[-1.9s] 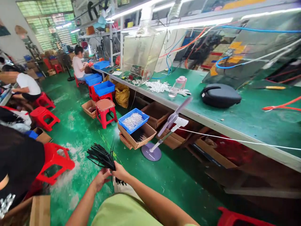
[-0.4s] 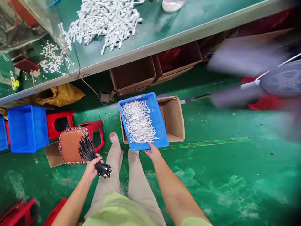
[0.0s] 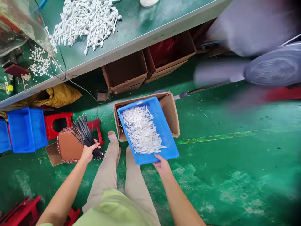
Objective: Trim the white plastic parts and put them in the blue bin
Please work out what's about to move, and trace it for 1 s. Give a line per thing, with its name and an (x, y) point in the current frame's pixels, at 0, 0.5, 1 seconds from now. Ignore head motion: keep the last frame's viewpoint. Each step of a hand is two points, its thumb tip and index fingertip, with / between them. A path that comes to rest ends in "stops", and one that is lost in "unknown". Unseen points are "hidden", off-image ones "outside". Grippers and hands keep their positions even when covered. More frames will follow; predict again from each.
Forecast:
bundle of black cables: (87, 138) (144, 110) (140, 116)
blue tray full of white parts: (147, 130) (161, 147) (179, 168)
left hand: (99, 144)/(97, 141) (136, 121)/(136, 117) (123, 125)/(125, 120)

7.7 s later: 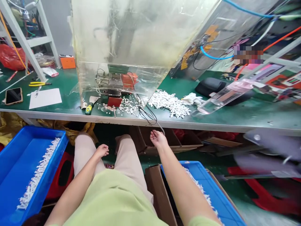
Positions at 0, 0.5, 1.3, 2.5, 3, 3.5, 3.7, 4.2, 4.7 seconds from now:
scraper with yellow-green handle: (91, 105) (91, 105) (91, 105) (97, 101) (112, 98) (89, 102) (87, 108) stops
small white plastic part: hidden hidden (174, 102) (156, 115) (154, 115) (135, 107) (119, 102) (114, 101) (114, 101)
left hand: (108, 149)/(108, 148) (114, 144)/(114, 143) (106, 142)/(104, 143) (94, 103)/(94, 101) (108, 102)/(108, 101) (86, 106)/(86, 104) (85, 113)/(85, 110) (83, 116)/(84, 112) (85, 115)/(86, 111)
right hand: (153, 130)/(158, 131) (161, 122)/(160, 123) (170, 106)/(173, 107) (157, 112)/(160, 114) (155, 113)/(157, 114) (135, 108)/(136, 112) (119, 103)/(121, 108) (113, 101)/(116, 104) (113, 99)/(116, 103)

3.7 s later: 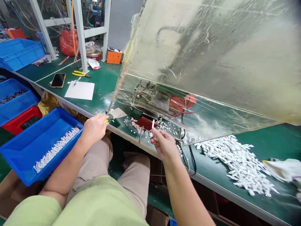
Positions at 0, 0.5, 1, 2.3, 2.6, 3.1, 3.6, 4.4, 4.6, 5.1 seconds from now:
scraper with yellow-green handle: (111, 117) (109, 117) (111, 116) (121, 113) stops
small white plastic part: (152, 127) (147, 121) (147, 120) (154, 111) (154, 111) (150, 118) (148, 125) (141, 123) (139, 125) (135, 125)
small white plastic part: hidden hidden hidden hidden hidden hidden (205, 146) (153, 129) (156, 127) (153, 123)
left hand: (107, 122)/(109, 118) (104, 124)/(106, 119) (107, 123)/(109, 118) (129, 116)/(131, 106) (140, 116)/(134, 111) (151, 116)/(147, 122) (156, 134)/(149, 130) (152, 126)/(148, 130) (149, 128)/(144, 132) (144, 127)/(140, 132)
right hand: (152, 128)/(152, 134) (146, 120)/(148, 124) (146, 117)/(148, 122) (227, 134)/(225, 134) (226, 137)/(226, 137) (238, 146)/(243, 145) (207, 149)/(205, 146) (152, 133)/(148, 136) (155, 124)/(151, 127) (153, 120)/(151, 123)

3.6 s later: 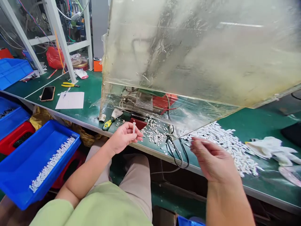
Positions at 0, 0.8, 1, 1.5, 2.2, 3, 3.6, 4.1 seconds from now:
small white plastic part: (134, 128) (127, 126) (126, 129) (123, 129) (113, 124) (115, 125) (117, 125) (113, 126)
small white plastic part: (190, 139) (143, 130) (145, 127) (143, 124) (143, 123) (139, 119) (122, 122) (119, 122)
small white plastic part: hidden hidden hidden hidden hidden (197, 142) (140, 124) (139, 122)
left hand: (143, 135)/(137, 132) (138, 128)/(136, 132) (137, 130)/(134, 134) (132, 130)/(130, 135) (121, 126)/(120, 128) (150, 123)/(146, 128) (129, 127)/(127, 123) (126, 128)/(124, 125)
right hand: (191, 142)/(190, 139) (141, 134)/(139, 138) (143, 125)/(141, 129) (141, 121)/(140, 125) (158, 128)/(158, 132) (199, 142)/(197, 142) (139, 122)/(139, 126) (137, 118)/(140, 123)

